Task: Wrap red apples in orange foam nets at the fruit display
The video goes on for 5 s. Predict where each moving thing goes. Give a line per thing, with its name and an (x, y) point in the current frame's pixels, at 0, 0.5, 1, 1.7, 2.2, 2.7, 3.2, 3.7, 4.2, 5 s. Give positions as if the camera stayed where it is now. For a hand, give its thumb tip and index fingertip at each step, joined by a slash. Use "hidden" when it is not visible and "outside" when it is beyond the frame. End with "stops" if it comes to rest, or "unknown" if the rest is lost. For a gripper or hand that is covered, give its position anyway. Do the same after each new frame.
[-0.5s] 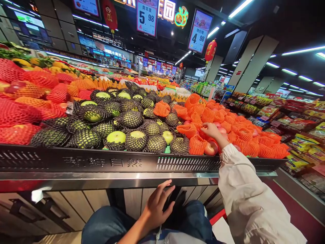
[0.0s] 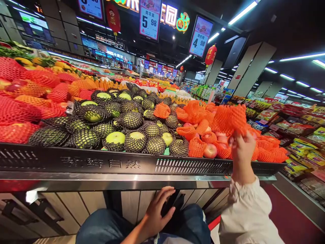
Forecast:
orange foam net: (230, 120) (181, 214) (187, 215) (213, 169) (213, 164) (212, 166) (210, 167) (214, 203) (196, 228) (188, 212)
red apple: (210, 151) (210, 151) (210, 151) (210, 151) (209, 149) (209, 149) (213, 148) (211, 172) (172, 196) (174, 198)
left hand: (171, 207)/(175, 193) (172, 195)/(177, 201) (179, 206)/(177, 206) (176, 207)/(177, 206) (175, 206)/(177, 211) (178, 208)/(180, 211) (178, 208)/(180, 211) (177, 202)/(180, 194) (169, 203)/(166, 183) (175, 222)/(171, 186)
right hand: (233, 133)/(231, 138) (183, 211)/(184, 203) (182, 205)/(182, 206) (209, 155)/(216, 149) (204, 153)/(214, 146) (205, 152)/(212, 144) (207, 150)/(221, 144) (208, 182)/(218, 163) (183, 230)/(179, 188) (183, 196)/(183, 193)

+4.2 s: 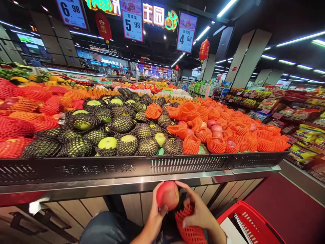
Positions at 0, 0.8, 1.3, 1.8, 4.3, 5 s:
orange foam net: (189, 226) (182, 211) (173, 211) (172, 209) (204, 142) (204, 142)
red apple: (168, 195) (169, 197) (164, 199) (171, 206) (204, 142) (204, 142)
left hand: (164, 203)/(163, 183) (169, 221)/(167, 185) (155, 206)/(169, 204) unknown
right hand: (178, 228)/(175, 187) (178, 194)/(179, 191) (181, 198)/(182, 199) (175, 193)/(173, 193) (200, 152)/(201, 131) (200, 142)/(200, 137)

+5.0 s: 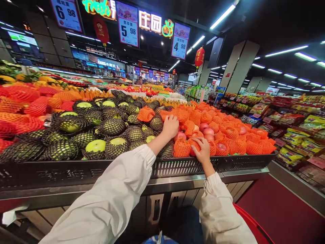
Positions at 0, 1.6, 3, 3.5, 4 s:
orange foam net: hidden (156, 153) (184, 210) (184, 206) (188, 215)
red apple: (180, 136) (136, 164) (156, 210) (151, 204) (150, 189)
left hand: (178, 127)/(178, 123) (125, 173)/(132, 154) (142, 215)/(169, 197) (133, 202)/(160, 195) (135, 190)/(161, 178)
right hand: (191, 145)/(191, 140) (195, 150)/(203, 139) (193, 186)/(193, 190) (190, 182)/(177, 189) (189, 191)/(186, 195)

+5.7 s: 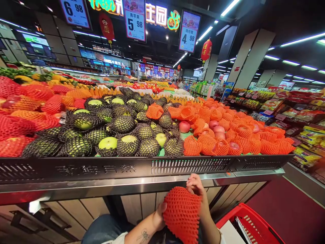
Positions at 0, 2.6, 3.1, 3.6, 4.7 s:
orange foam net: (183, 213) (186, 215) (189, 204) (178, 202) (212, 199)
red apple: (179, 211) (185, 213) (189, 204) (178, 202) (212, 199)
left hand: (166, 204)/(181, 202) (171, 199)/(177, 187) (174, 218)/(179, 188) (178, 225)/(169, 186) (170, 112)/(158, 109)

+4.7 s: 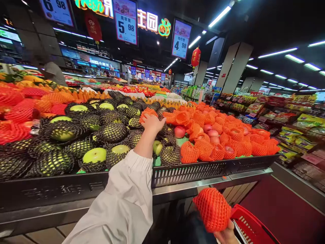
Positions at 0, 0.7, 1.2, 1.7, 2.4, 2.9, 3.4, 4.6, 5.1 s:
orange foam net: (212, 209) (183, 133) (185, 139) stops
red apple: (212, 209) (183, 133) (185, 139) stops
orange foam net: (148, 115) (155, 98) (161, 98) (169, 116) (177, 114) (231, 235) (196, 220) (186, 225) (188, 211)
red apple: (215, 141) (215, 141) (215, 141) (215, 141) (234, 131) (218, 160) (197, 199) (177, 194) (188, 207)
left hand: (165, 118)/(152, 115) (164, 113)/(154, 100) (165, 114)/(161, 98) (173, 119)/(171, 120) (173, 113)/(172, 110) (223, 226)/(217, 222) (194, 214)/(194, 185) (169, 209)/(183, 186) (174, 204)/(189, 204)
right hand: (232, 217)/(205, 187) (180, 139)/(189, 130) (190, 127)/(194, 125) (214, 142)/(214, 137) (233, 131)/(239, 130) unknown

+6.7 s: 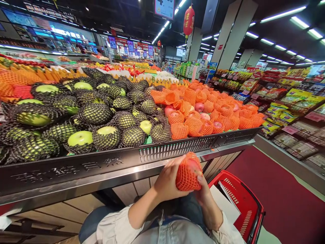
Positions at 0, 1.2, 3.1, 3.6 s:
orange foam net: (188, 174) (212, 102) hidden hidden
red apple: (189, 172) (213, 101) hidden hidden
red apple: (205, 117) (205, 117) hidden (187, 94)
left hand: (191, 193)/(185, 156) (178, 94)/(172, 90) (182, 94)/(176, 88) (190, 110)/(183, 87)
right hand: (197, 175)/(188, 167) (206, 103)/(217, 99) (202, 117)/(203, 110) (187, 85)/(193, 87)

